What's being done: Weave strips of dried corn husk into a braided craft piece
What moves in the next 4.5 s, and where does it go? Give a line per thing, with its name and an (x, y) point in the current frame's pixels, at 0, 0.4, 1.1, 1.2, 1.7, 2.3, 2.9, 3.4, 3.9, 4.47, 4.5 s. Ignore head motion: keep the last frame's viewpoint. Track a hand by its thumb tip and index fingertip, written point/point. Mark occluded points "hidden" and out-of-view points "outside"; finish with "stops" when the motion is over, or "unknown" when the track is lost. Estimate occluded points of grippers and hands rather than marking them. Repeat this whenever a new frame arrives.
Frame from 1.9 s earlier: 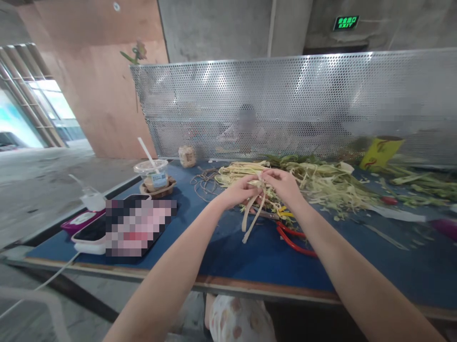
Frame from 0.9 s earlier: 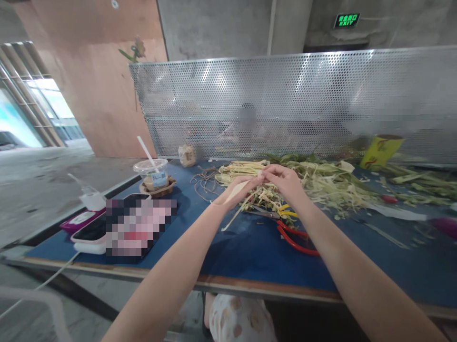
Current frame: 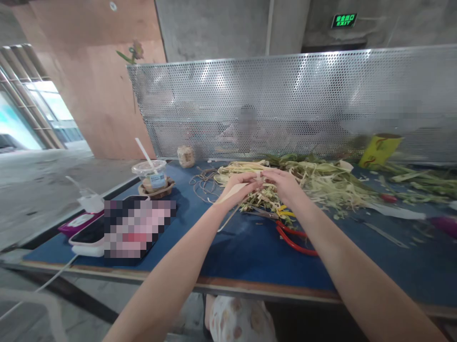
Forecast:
braided corn husk piece: (257, 181) (258, 182) (246, 177) (245, 178) (248, 180) (257, 176) (260, 177) (259, 176) (260, 177) (258, 181) (258, 181)
left hand: (263, 183)/(265, 175) (264, 183)/(265, 175) (252, 172)/(249, 170) (253, 174)/(250, 172) (255, 177)/(251, 171) (257, 174)/(257, 175) (260, 176)/(259, 176) (257, 174)/(255, 172) (260, 175)/(258, 177) (259, 178)/(253, 176) (259, 180)/(253, 177)
right hand: (262, 171)/(261, 174) (280, 161)/(278, 165) (260, 185)/(251, 177) (252, 194)/(242, 192) (252, 192)/(247, 195) (263, 178)/(260, 180) (263, 177)/(262, 178) (262, 177)/(262, 178) (264, 176)/(263, 177) (261, 187)/(266, 194) (261, 187)/(265, 192)

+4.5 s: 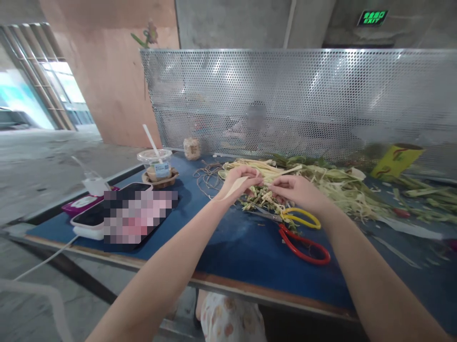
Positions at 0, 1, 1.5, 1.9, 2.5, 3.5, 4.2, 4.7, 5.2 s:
braided corn husk piece: (264, 181) (270, 186) (261, 190) (270, 192) (268, 201) (270, 193) (263, 186) (258, 186) (262, 191)
left hand: (267, 179)/(260, 176) (278, 189)/(277, 194) (271, 196)/(272, 198) (280, 194)/(278, 199) (275, 207)/(274, 208) (282, 194)/(279, 202) (273, 189)/(271, 192) (268, 193)/(267, 196) (274, 200)/(273, 202)
right hand: (268, 186)/(271, 193) (271, 178)/(273, 192) (255, 193)/(249, 191) (284, 170)/(285, 177) (261, 189)/(259, 185) (285, 175)/(287, 185) (270, 179)/(275, 188) (264, 185)/(264, 185) (263, 187)/(259, 182)

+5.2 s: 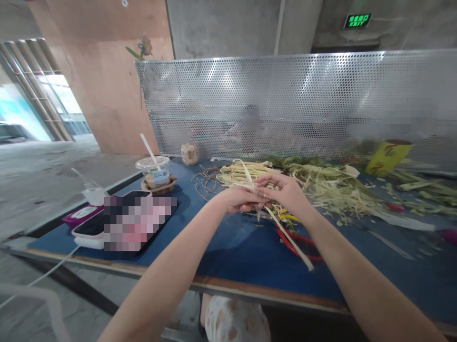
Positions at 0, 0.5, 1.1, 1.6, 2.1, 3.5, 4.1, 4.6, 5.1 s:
braided corn husk piece: (258, 193) (264, 195) (266, 193) (271, 194) (268, 186) stops
left hand: (270, 201)/(270, 203) (277, 199)/(278, 208) (281, 200)/(281, 210) (280, 195)/(281, 207) (270, 182)/(269, 191) (266, 177)/(262, 187) (269, 176)/(266, 188) (266, 176)/(266, 185) (266, 176)/(261, 189)
right hand: (259, 189)/(255, 184) (261, 187)/(256, 178) (266, 177)/(262, 172) (275, 179)/(264, 178) (282, 176)/(265, 168) (275, 185)/(269, 181) (268, 191)/(268, 192) (264, 203)/(263, 205) (271, 186)/(269, 188)

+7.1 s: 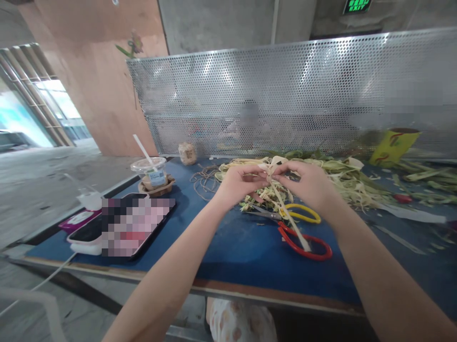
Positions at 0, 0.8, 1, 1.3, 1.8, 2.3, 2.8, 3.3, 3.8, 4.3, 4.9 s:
braided corn husk piece: (270, 172) (271, 168) (271, 166) (271, 168) (272, 171) (275, 172) (283, 170) (286, 173) (268, 172) stops
left hand: (271, 185)/(270, 174) (269, 178)/(267, 170) (267, 176)/(265, 166) (266, 176)/(263, 168) (271, 181)/(252, 171) (272, 186)/(253, 173) (270, 189)/(257, 178) (265, 218)/(263, 201) (268, 177)/(267, 164) (256, 176)/(263, 176) (268, 181)/(269, 169)
right hand: (274, 176)/(275, 178) (279, 172)/(277, 163) (276, 171)/(288, 148) (265, 180)/(265, 168) (269, 185)/(269, 171) (271, 180)/(270, 177) (283, 164)/(288, 171) (287, 163)/(287, 165) (273, 175)/(268, 169) (273, 177)/(270, 170) (275, 182)/(268, 163)

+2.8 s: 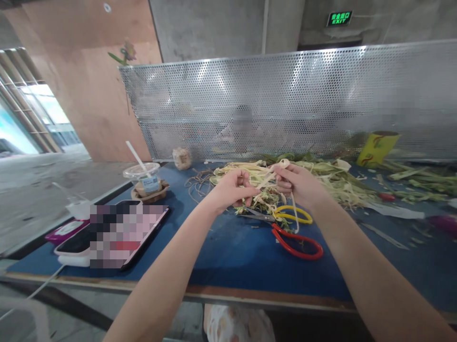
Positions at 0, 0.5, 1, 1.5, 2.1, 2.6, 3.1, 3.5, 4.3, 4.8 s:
braided corn husk piece: (274, 174) (277, 176) (260, 176) (259, 178) (259, 178) (267, 178) (259, 181) (260, 191) (260, 189) (262, 187)
left hand: (262, 192)/(249, 182) (257, 221)/(255, 205) (259, 181)/(259, 168) (249, 180)/(255, 180) (260, 185)/(261, 173) (261, 186)/(261, 184) (259, 183)/(259, 178) (262, 192)/(253, 166) (259, 195)/(232, 158) (262, 197)/(239, 159)
right hand: (274, 168)/(278, 174) (277, 167)/(278, 169) (264, 179)/(259, 173) (265, 180)/(261, 174) (267, 185)/(259, 167) (273, 175)/(271, 177) (265, 184)/(263, 158) (261, 190)/(251, 166) (259, 186)/(253, 183) (264, 178)/(263, 177)

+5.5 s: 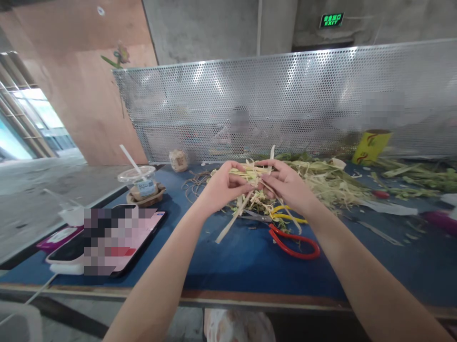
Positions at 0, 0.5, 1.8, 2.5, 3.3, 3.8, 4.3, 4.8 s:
braided corn husk piece: (257, 181) (257, 184) (257, 181) (259, 179) (259, 181) (259, 181) (258, 181) (269, 181)
left hand: (253, 188)/(246, 172) (259, 188)/(261, 182) (258, 185)/(255, 184) (254, 182)/(244, 156) (252, 183)/(243, 156) (255, 182)/(246, 155) (254, 181)/(246, 162) (261, 188)/(256, 175)
right hand: (261, 175)/(257, 167) (260, 179)/(255, 164) (266, 182)/(266, 147) (264, 178)/(277, 139) (260, 183)/(264, 151) (260, 183)/(263, 152) (261, 180)/(264, 154) (264, 176)/(269, 155)

